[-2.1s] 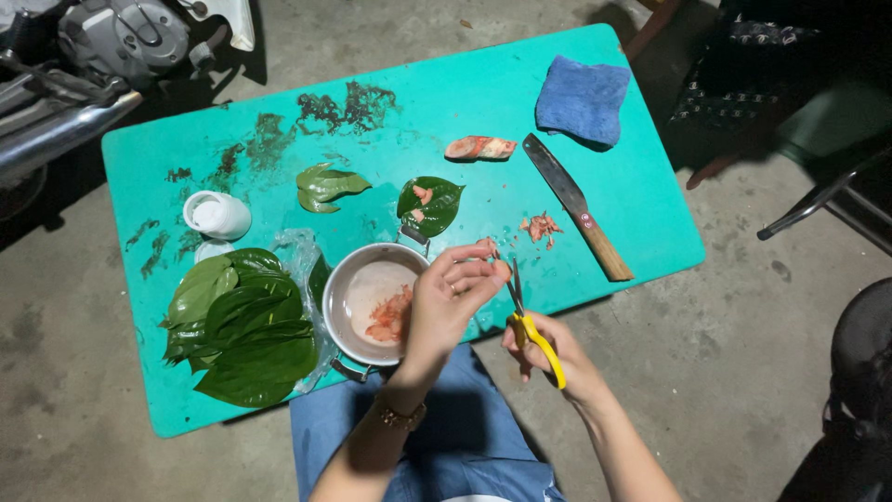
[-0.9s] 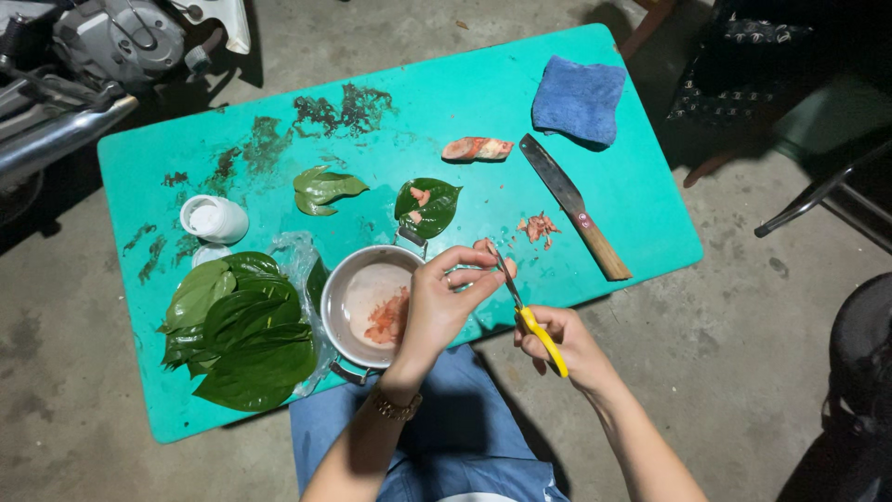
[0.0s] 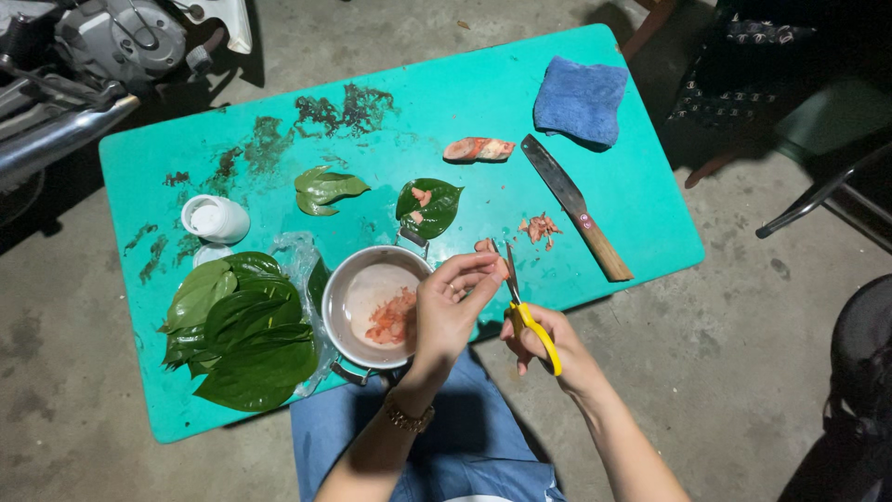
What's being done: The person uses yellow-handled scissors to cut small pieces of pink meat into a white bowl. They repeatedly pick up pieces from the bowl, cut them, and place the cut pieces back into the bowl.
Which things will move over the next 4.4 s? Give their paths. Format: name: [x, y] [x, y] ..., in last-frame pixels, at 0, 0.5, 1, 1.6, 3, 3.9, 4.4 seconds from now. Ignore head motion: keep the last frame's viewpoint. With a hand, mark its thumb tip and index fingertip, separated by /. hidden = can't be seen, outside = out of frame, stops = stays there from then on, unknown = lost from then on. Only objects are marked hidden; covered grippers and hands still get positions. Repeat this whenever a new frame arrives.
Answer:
yellow-handled scissors: [519, 308] [512, 308] [513, 307] [516, 307] [527, 316] [527, 314] [506, 265]
left hand: [498, 277]/[494, 257] [496, 282]/[486, 259] [495, 281]/[485, 260] [495, 280]/[485, 261] [498, 281]/[480, 245] [501, 274]/[479, 252] [410, 284]/[405, 270]
right hand: [524, 334]/[506, 333] [520, 333]/[496, 335] [519, 334]/[500, 333] [517, 334]/[507, 335] [543, 345]/[524, 344] [536, 343]/[527, 343] [520, 253]/[487, 289]

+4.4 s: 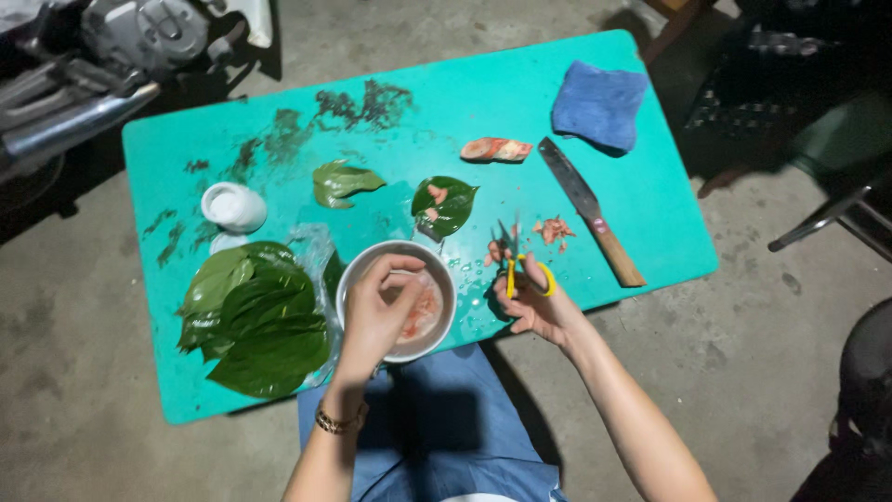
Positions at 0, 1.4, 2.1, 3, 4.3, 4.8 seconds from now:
yellow-handled scissors: [519, 265] [506, 264] [514, 269] [478, 323] [509, 315] [506, 312]
small pink meat piece: hidden hidden [425, 292] [458, 283] [497, 281] [493, 277]
left hand: [424, 280]/[420, 266] [412, 311]/[419, 296] [422, 298]/[423, 285] [449, 284]/[445, 275] [493, 290]/[487, 288] [489, 283]/[485, 285]
right hand: [533, 254]/[499, 289] [546, 255]/[485, 278] [543, 269]/[492, 287] [477, 348]/[464, 350] [512, 343]/[488, 324] [512, 341]/[496, 341]

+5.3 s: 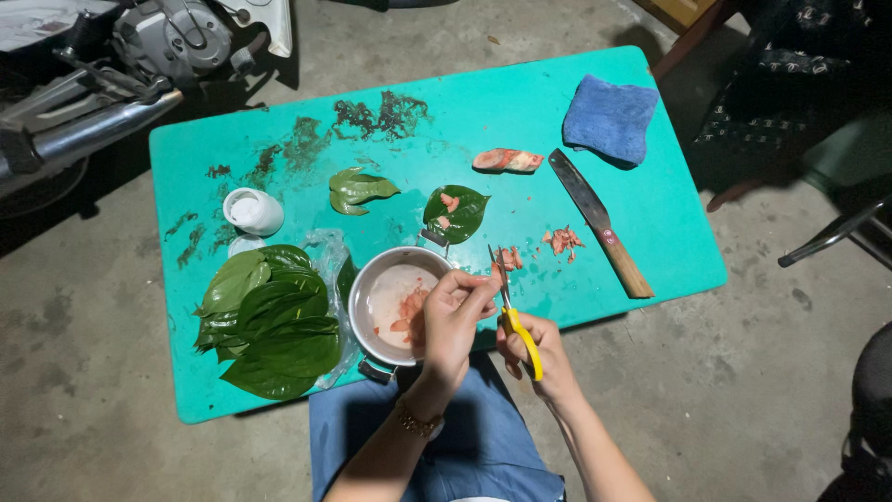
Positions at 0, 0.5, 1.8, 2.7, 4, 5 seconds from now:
yellow-handled scissors: [510, 312] [516, 324] [526, 315] [520, 310] [518, 313] [530, 320]
left hand: [492, 283]/[485, 286] [495, 275]/[490, 273] [502, 280]/[496, 271] [493, 279]/[498, 265] [492, 285]/[494, 278] [505, 281]/[504, 270]
right hand: [516, 339]/[502, 342] [530, 351]/[500, 349] [531, 342]/[522, 343] [536, 339]/[503, 340] [528, 341]/[510, 341] [532, 351]/[515, 343]

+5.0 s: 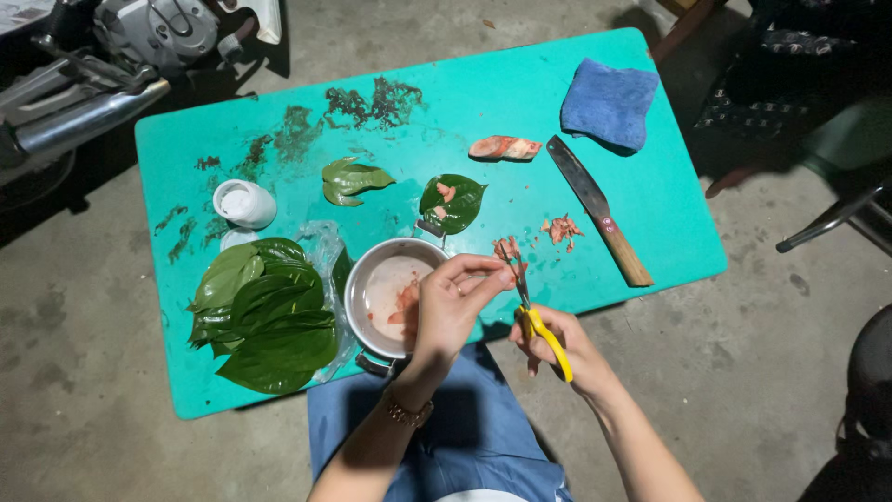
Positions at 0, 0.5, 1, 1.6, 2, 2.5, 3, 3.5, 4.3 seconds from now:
yellow-handled scissors: [530, 314] [527, 310] [526, 311] [520, 307] stops
right hand: [532, 345]/[515, 337] [527, 345]/[516, 338] [527, 341]/[526, 342] [521, 331]/[511, 333] [522, 328]/[508, 331] [532, 337]/[498, 334] [521, 332]/[494, 333] [522, 332]/[498, 338] [527, 333]/[507, 336]

